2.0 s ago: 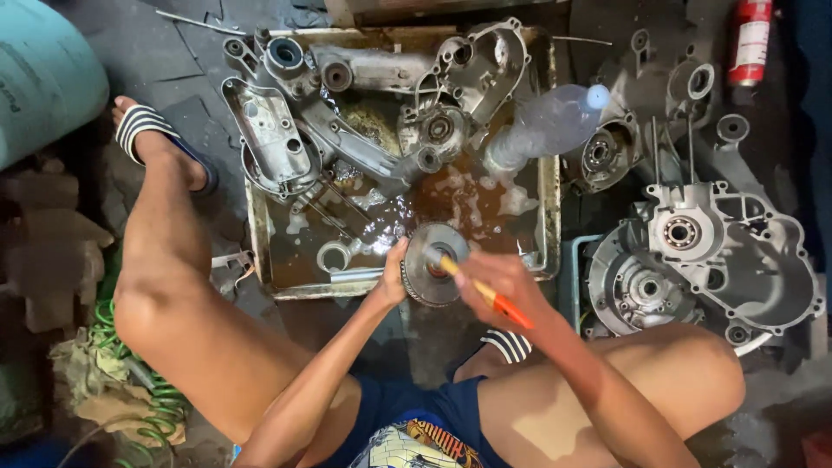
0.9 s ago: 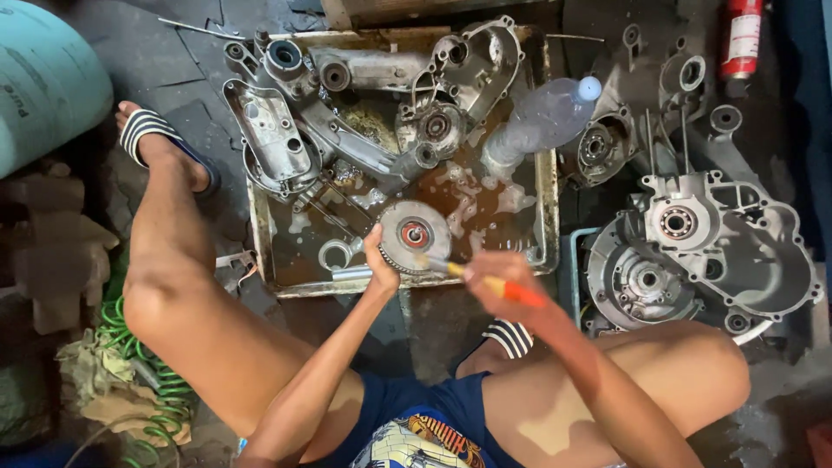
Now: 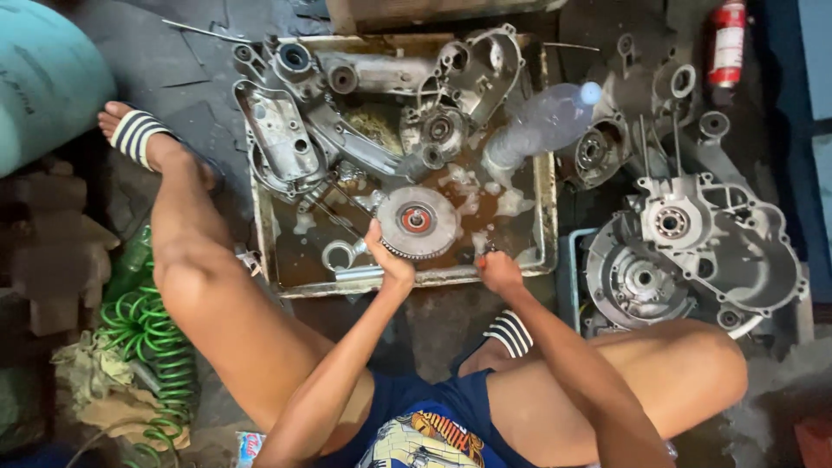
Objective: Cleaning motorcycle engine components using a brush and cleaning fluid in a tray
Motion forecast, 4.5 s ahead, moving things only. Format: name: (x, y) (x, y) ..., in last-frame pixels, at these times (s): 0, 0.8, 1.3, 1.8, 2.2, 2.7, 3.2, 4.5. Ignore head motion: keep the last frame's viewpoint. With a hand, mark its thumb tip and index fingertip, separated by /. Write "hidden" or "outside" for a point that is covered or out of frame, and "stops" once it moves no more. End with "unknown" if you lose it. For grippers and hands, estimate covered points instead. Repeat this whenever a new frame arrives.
round toothed metal gear assembly: (416, 222) (432, 248) (438, 255) (429, 242) (418, 235) (426, 236) (423, 231) (417, 237)
orange-handled paintbrush: (490, 254) (525, 238) (524, 233) (524, 234) (507, 260) (476, 273) (494, 268) (511, 225)
left hand: (371, 222)/(386, 208) (392, 234)/(418, 219) (404, 238)/(428, 227) (385, 234)/(404, 222) (371, 238)/(387, 226) (393, 229)/(413, 225) (376, 238)/(393, 230) (361, 240)/(376, 228)
right hand: (485, 266)/(488, 271) (498, 224)/(511, 260) (505, 223)/(514, 257) (509, 225)/(518, 257) (487, 250)/(494, 277) (457, 255)/(465, 291) (481, 257)/(488, 283) (488, 224)/(492, 242)

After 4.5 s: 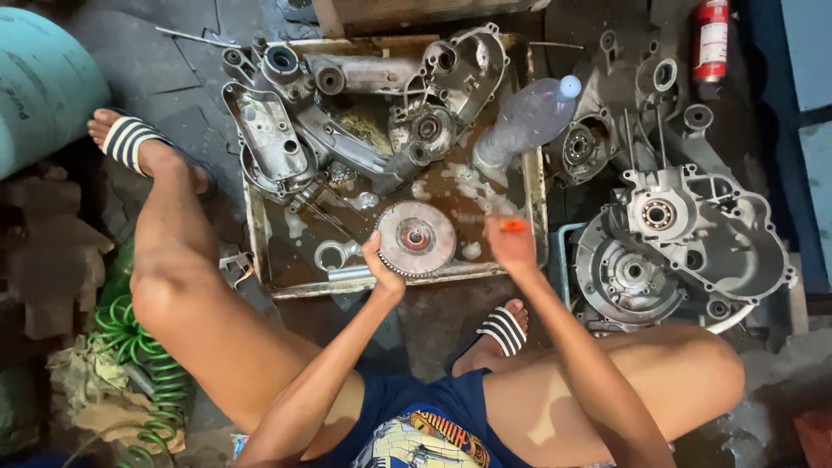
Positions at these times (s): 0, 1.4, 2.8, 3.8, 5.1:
round toothed metal gear assembly: (415, 239) (440, 264) (420, 239) (414, 237) (447, 258)
orange-handled paintbrush: (504, 224) (499, 239) (496, 262) (509, 246) (510, 231)
left hand: (359, 243)/(373, 231) (405, 242)/(427, 240) (368, 245)/(384, 237) (367, 250)/(382, 241) (423, 251)/(431, 257)
right hand: (481, 222)/(486, 241) (488, 222)/(488, 266) (481, 255)/(489, 283) (497, 239)/(501, 268) (502, 224)/(498, 260)

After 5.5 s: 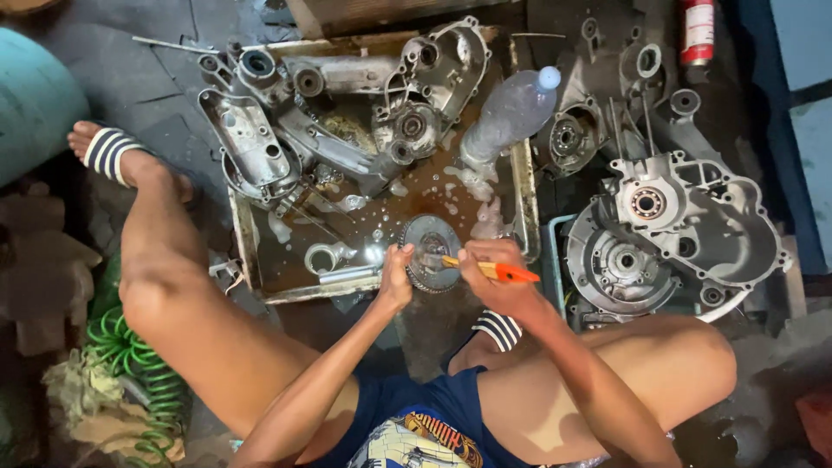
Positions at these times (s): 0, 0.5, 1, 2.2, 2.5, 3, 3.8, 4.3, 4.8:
round toothed metal gear assembly: (430, 254) (427, 250) (432, 260) (438, 253) (449, 264) (451, 266) (410, 242) (428, 249) (427, 249)
orange-handled paintbrush: (478, 266) (493, 247) (494, 243) (471, 271) (404, 233) (407, 230) (479, 244) (517, 192) (470, 228)
left hand: (406, 249)/(411, 258) (398, 245)/(417, 243) (375, 256)/(391, 249) (396, 247)/(414, 234) (403, 257)/(426, 247) (405, 261)/(426, 255) (366, 242)/(382, 229) (385, 247)/(400, 238) (369, 251)/(384, 241)
right hand: (457, 253)/(482, 280) (481, 240)/(488, 265) (480, 229)/(485, 267) (449, 242)/(441, 251) (452, 243)/(446, 251) (456, 242)/(454, 248) (468, 242)/(472, 252) (521, 173)/(501, 190) (444, 220)/(435, 228)

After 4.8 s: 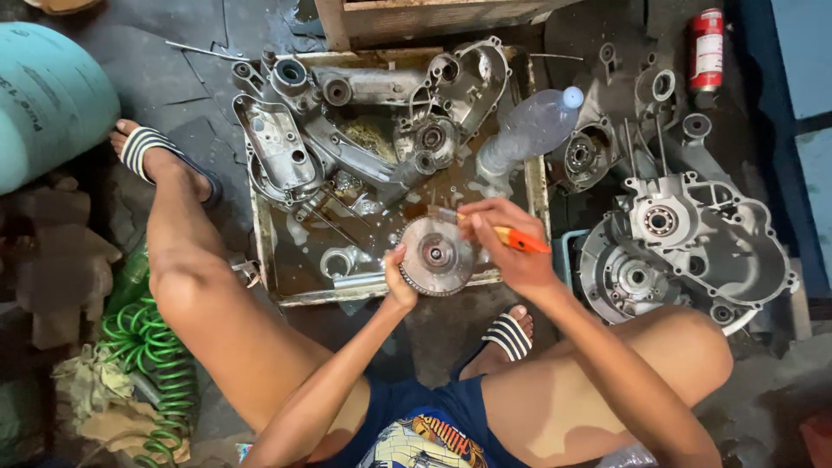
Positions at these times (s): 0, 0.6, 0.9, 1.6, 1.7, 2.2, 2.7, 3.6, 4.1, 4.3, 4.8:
round toothed metal gear assembly: (435, 256) (428, 258) (431, 252) (426, 260) (422, 255) (409, 237) (408, 242) (396, 249) stops
orange-handled paintbrush: (491, 230) (479, 231) (481, 236) (463, 226) (471, 241) (476, 240) (482, 233) (482, 245) (481, 241) (477, 233) (477, 228)
left hand: (379, 255)/(393, 246) (393, 226)/(398, 226) (400, 219)/(415, 217) (380, 239)/(391, 231) (368, 245)/(381, 238) (358, 236)/(371, 231) (369, 232)/(385, 225) (352, 248)/(367, 240) (361, 244)/(374, 239) (356, 250)/(368, 245) (361, 243)/(373, 239)
right hand: (467, 221)/(457, 229) (467, 217)/(443, 231) (464, 220)/(447, 242) (449, 214)/(435, 232) (448, 224)/(435, 251) (450, 229)/(437, 251) (465, 216)/(450, 238) (470, 228)/(456, 258) (463, 221)/(450, 248) (466, 217)/(451, 238) (466, 211)/(452, 234)

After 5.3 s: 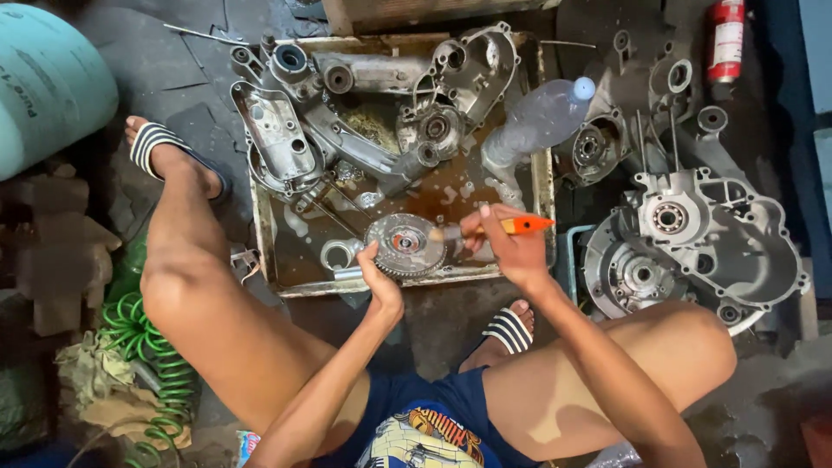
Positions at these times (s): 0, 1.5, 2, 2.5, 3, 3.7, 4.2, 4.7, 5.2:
round toothed metal gear assembly: (404, 244) (426, 266) (417, 255) (430, 263) (437, 268) (423, 257) (416, 250) (411, 258) (417, 244)
orange-handled paintbrush: (491, 227) (476, 260) (491, 258) (486, 241) (479, 236) (501, 237) (489, 236) (508, 232) (523, 247)
left hand: (365, 246)/(374, 244) (380, 240)/(411, 233) (377, 241)/(392, 234) (394, 250)/(407, 245) (390, 258)/(400, 259) (380, 251)/(388, 246) (387, 236)/(405, 238) (411, 238)/(407, 267) (438, 247)/(407, 245)
right hand: (482, 210)/(466, 231) (462, 245)/(449, 272) (465, 244)/(457, 275) (466, 225)/(456, 243) (465, 225)/(454, 241) (484, 216)/(475, 238) (476, 219)/(466, 236) (480, 221)/(475, 236) (504, 233)/(496, 248)

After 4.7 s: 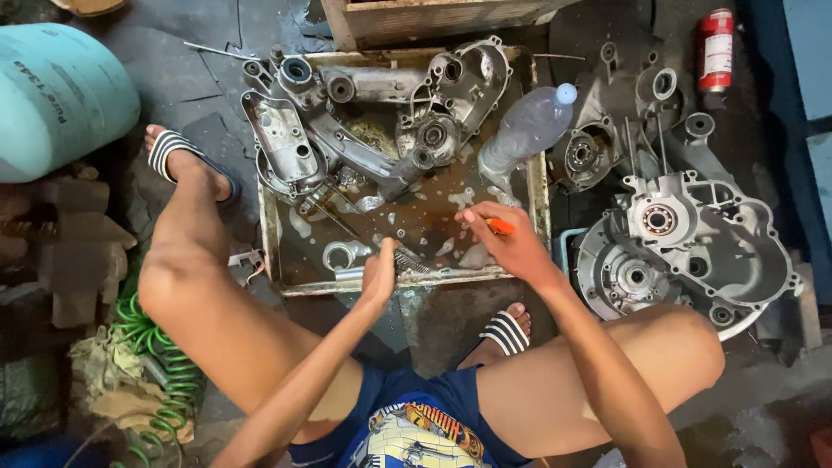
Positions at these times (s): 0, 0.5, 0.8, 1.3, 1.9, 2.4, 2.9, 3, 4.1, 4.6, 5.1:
orange-handled paintbrush: (489, 226) (501, 239) (521, 239) (515, 242) (508, 226) (494, 242) (455, 272) (457, 269) (445, 239) (418, 226) (400, 258)
left hand: (404, 237)/(403, 267) (432, 248)/(404, 247) (440, 248)/(416, 249) (442, 254)/(416, 245) (452, 241)/(429, 243) (400, 232)/(405, 223) (425, 253)/(427, 248) (425, 255)/(427, 250) (413, 266)/(401, 259) (390, 257)/(388, 254) (370, 253)/(371, 250)
right hand: (462, 215)/(458, 230) (483, 226)/(476, 240) (498, 227)/(485, 232) (489, 231)/(489, 230) (491, 223)/(490, 223) (481, 240)/(482, 236) (440, 266)/(438, 262) (440, 265)/(440, 261) (433, 237)/(437, 235) (406, 234)/(405, 234) (398, 262)/(403, 264)

